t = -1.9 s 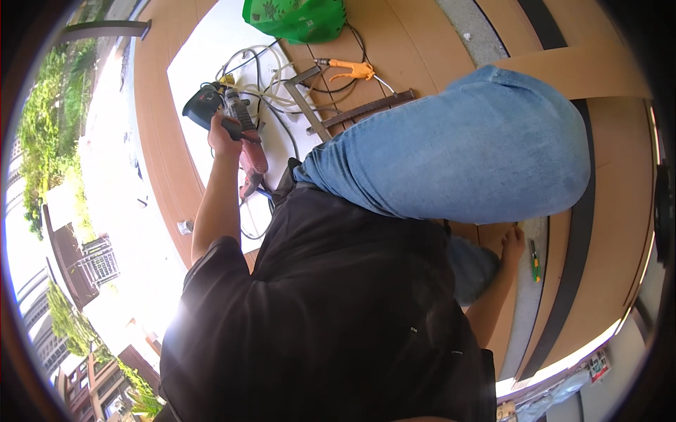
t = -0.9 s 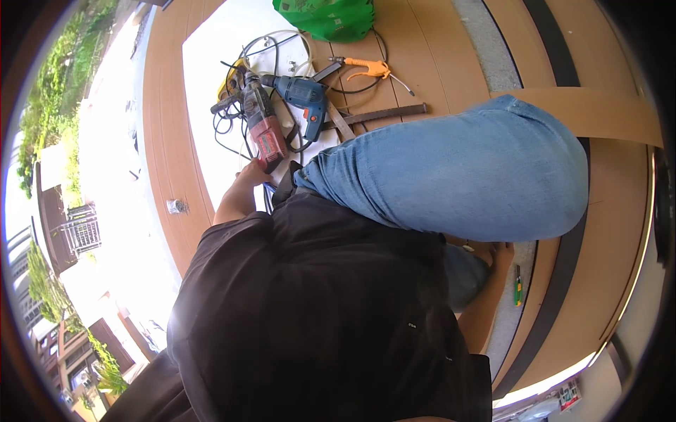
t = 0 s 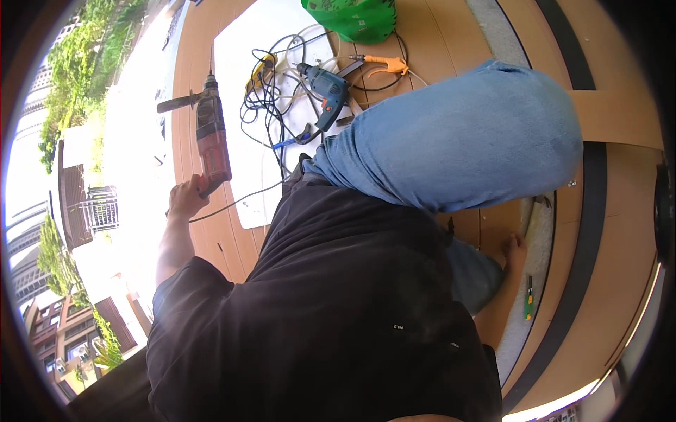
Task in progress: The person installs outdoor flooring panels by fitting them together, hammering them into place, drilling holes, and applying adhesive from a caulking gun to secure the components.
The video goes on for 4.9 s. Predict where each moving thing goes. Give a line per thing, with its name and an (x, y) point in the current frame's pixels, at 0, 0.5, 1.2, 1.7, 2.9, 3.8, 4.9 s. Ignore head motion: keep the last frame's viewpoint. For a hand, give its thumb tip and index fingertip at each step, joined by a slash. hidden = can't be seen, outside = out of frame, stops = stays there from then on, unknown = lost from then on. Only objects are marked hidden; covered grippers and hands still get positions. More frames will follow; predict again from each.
blue electric drill: (326, 88) (326, 88) (324, 87) (321, 55) (560, 236) (559, 159) (566, 157)
red rotary hammer drill: (211, 137) (250, 173) (241, 157) (241, 157) hidden hidden hidden
left hand: (204, 197)/(199, 183) (263, 219)/(252, 206) (330, 117)/(308, 103) (338, 94)/(316, 77) (495, 143)/(494, 142) (532, 158)/(514, 171) (550, 158)/(552, 174)
right hand: (513, 233)/(512, 229) (509, 240)/(507, 238) (514, 241)/(513, 238) (516, 245)/(516, 242) (513, 276)/(513, 275) (520, 215)/(537, 209) (530, 196)/(545, 194)

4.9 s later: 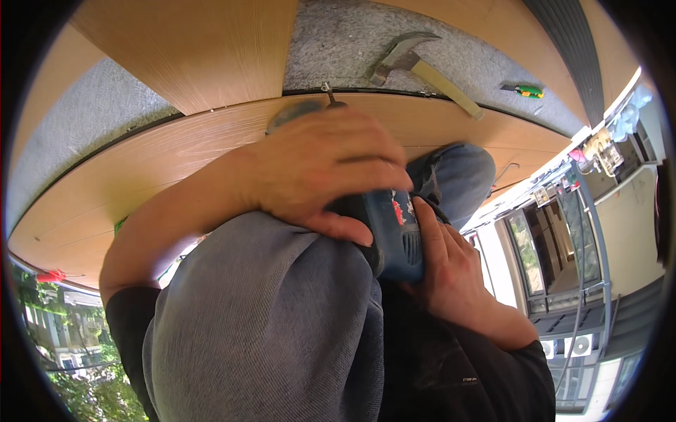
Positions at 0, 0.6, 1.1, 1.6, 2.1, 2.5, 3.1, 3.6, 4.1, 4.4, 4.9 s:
blue electric drill: (387, 216) (375, 180) (382, 157) (371, 152) (369, 150) (374, 146) (359, 156) (355, 155) (359, 149) (358, 147) (355, 140)
claw hammer: (425, 71) (425, 71) (427, 72) (388, 62) (380, 72) (408, 63) (445, 63) stops
left hand: (368, 229)/(398, 180) (380, 272)/(412, 241) (384, 282)/(407, 256) (388, 256)/(407, 250) (394, 249)/(408, 250) (393, 248)/(411, 247) (383, 256)/(405, 255) (383, 253)/(400, 253) (380, 254)/(400, 250) (381, 250)/(396, 240) (377, 266)/(392, 225)
right hand: (401, 277)/(421, 196) (401, 278)/(421, 194) (445, 119)/(454, 84) (416, 76)/(390, 44) (423, 87)/(383, 52) (441, 86)/(417, 51) (377, 303)/(389, 229) (373, 301)/(386, 237) (371, 287)/(402, 193) (368, 283)/(399, 187) (365, 276)/(396, 182)

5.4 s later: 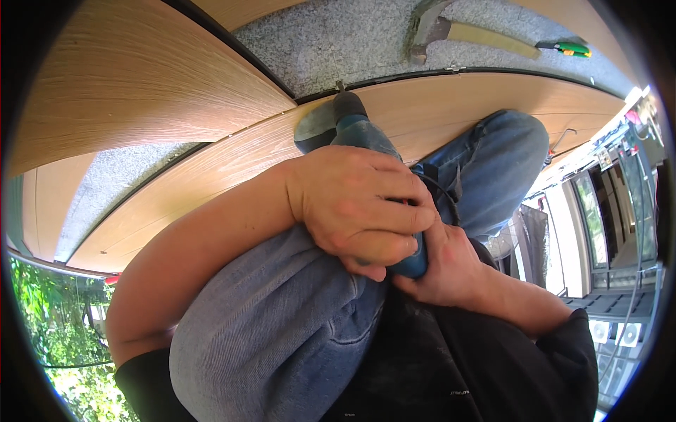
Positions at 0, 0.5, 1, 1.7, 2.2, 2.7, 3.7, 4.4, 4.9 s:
blue electric drill: (370, 146) (384, 173) (510, 225) (283, 316) (317, 225) hidden hidden hidden hidden
claw hammer: (463, 33) (463, 33) (463, 33) (463, 33) (463, 33) (463, 33) (409, 37) (537, 108) (568, 246)
flat steel chisel: hidden hidden hidden (337, 305) (337, 305) (299, 308) (190, 307) (472, 173) (491, 196)
left hand: (386, 276)/(408, 238) (385, 254)/(408, 225) (434, 350)/(454, 238) (278, 314)/(268, 315) (306, 231)/(301, 234) (415, 341)/(414, 338) (207, 387)/(212, 380) (478, 185)/(467, 177) (505, 178)/(492, 167)
right hand: (396, 271)/(417, 180) (401, 258)/(423, 170) (465, 265)/(461, 260) (505, 86)/(510, 55) (494, 58)/(493, 40) (501, 70)/(508, 54) (431, 36)/(430, 17) (498, 91)/(508, 66) (544, 237)/(549, 221)

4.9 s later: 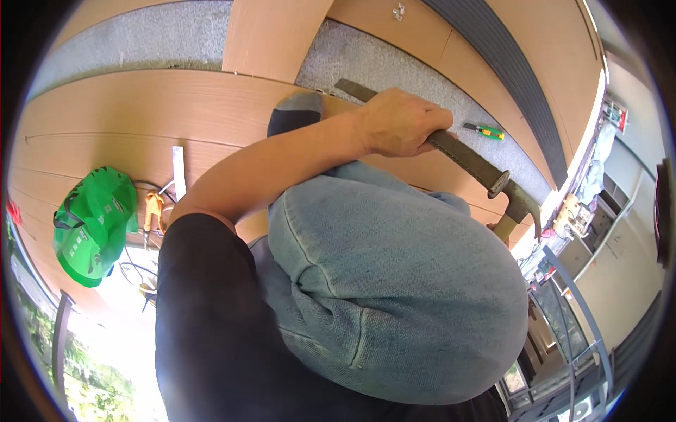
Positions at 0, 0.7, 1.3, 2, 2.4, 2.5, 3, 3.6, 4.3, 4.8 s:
claw hammer: (512, 214) (528, 243) (530, 250) (503, 229) (582, 379) (528, 216) (552, 278) (577, 238) (558, 300) (548, 287)
flat steel chisel: (435, 135) (414, 127) (406, 122) (397, 117) (395, 119) (389, 114) (401, 127) (389, 121) (406, 138) (403, 128)
left hand: (442, 145)/(432, 131) (424, 136)/(418, 123) (423, 128)/(412, 116) (419, 122)/(403, 112) (418, 122)/(406, 113) (411, 120)/(401, 111) (423, 129)/(405, 119) (410, 122)/(395, 113) (427, 138)/(413, 132) (431, 135)/(398, 125)
right hand: (486, 234)/(486, 225) (495, 263)/(505, 251) (492, 260)/(509, 241) (469, 247)/(489, 223) (566, 366)/(577, 348) (539, 292)/(552, 273) (499, 273)/(514, 260) (520, 266)/(534, 243) (524, 292)/(537, 273) (504, 278)/(514, 260)

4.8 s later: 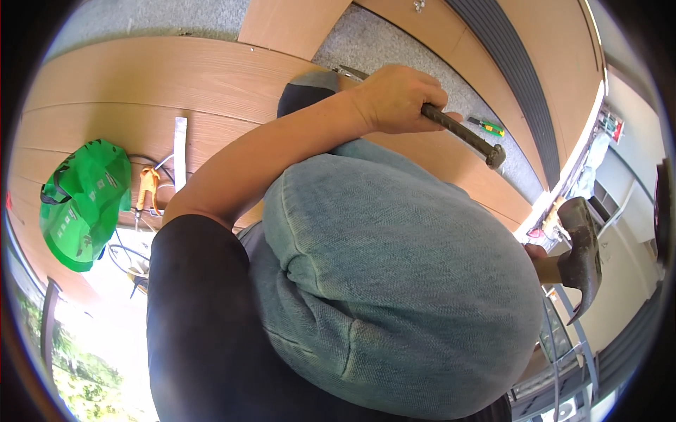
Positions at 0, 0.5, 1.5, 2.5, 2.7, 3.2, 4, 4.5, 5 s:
claw hammer: (560, 268) (563, 251) (551, 227) (424, 255) (421, 253) (422, 250) (453, 247) hidden hidden
flat steel chisel: (428, 110) (439, 90) (431, 85) hidden hidden hidden hidden hidden hidden
left hand: (450, 120)/(419, 107) (455, 100)/(437, 91) (444, 96)/(422, 88) (131, 156)/(130, 171) (145, 157)/(142, 170) (190, 122)/(182, 129) (382, 80)/(378, 75) (381, 85)/(384, 83) (380, 72)/(379, 65)
right hand: (518, 260)/(525, 245) (513, 243)/(527, 229) (548, 271)/(552, 264) (417, 247)/(417, 251) (414, 245)/(416, 251) (412, 242)/(415, 249) (496, 171)/(504, 172) (475, 151)/(484, 148) (475, 142)/(485, 139)

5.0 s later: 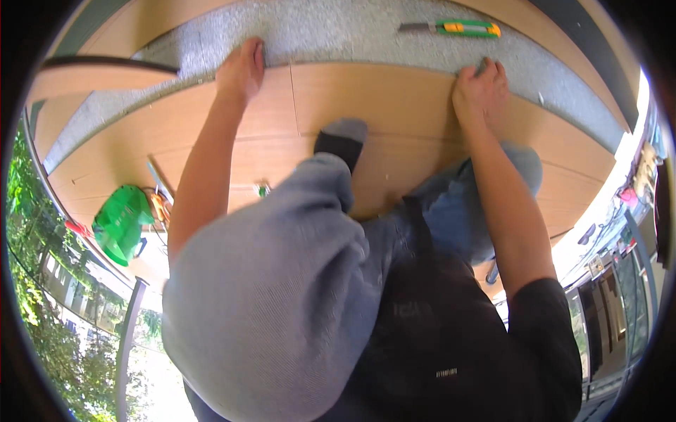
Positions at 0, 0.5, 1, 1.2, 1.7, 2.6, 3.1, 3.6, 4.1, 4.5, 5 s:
left hand: (261, 48)/(259, 42) (260, 49)/(259, 43) (270, 57)/(270, 49) (267, 53)/(269, 46) (266, 51)/(267, 46) (293, 124)/(277, 97) (299, 176)/(295, 150) (258, 152)/(267, 138) (264, 70)/(276, 59) (269, 56)/(277, 50) (276, 49)/(280, 41)
right hand: (470, 65)/(488, 57) (475, 45)/(474, 21) (319, 70)/(304, 48) (329, 68)/(314, 47) (393, 105)/(371, 82) (387, 100)/(369, 78) (390, 101)/(372, 81) (392, 104)/(375, 85) (392, 111)/(371, 90) (390, 107)/(368, 89) (382, 98)/(365, 79)

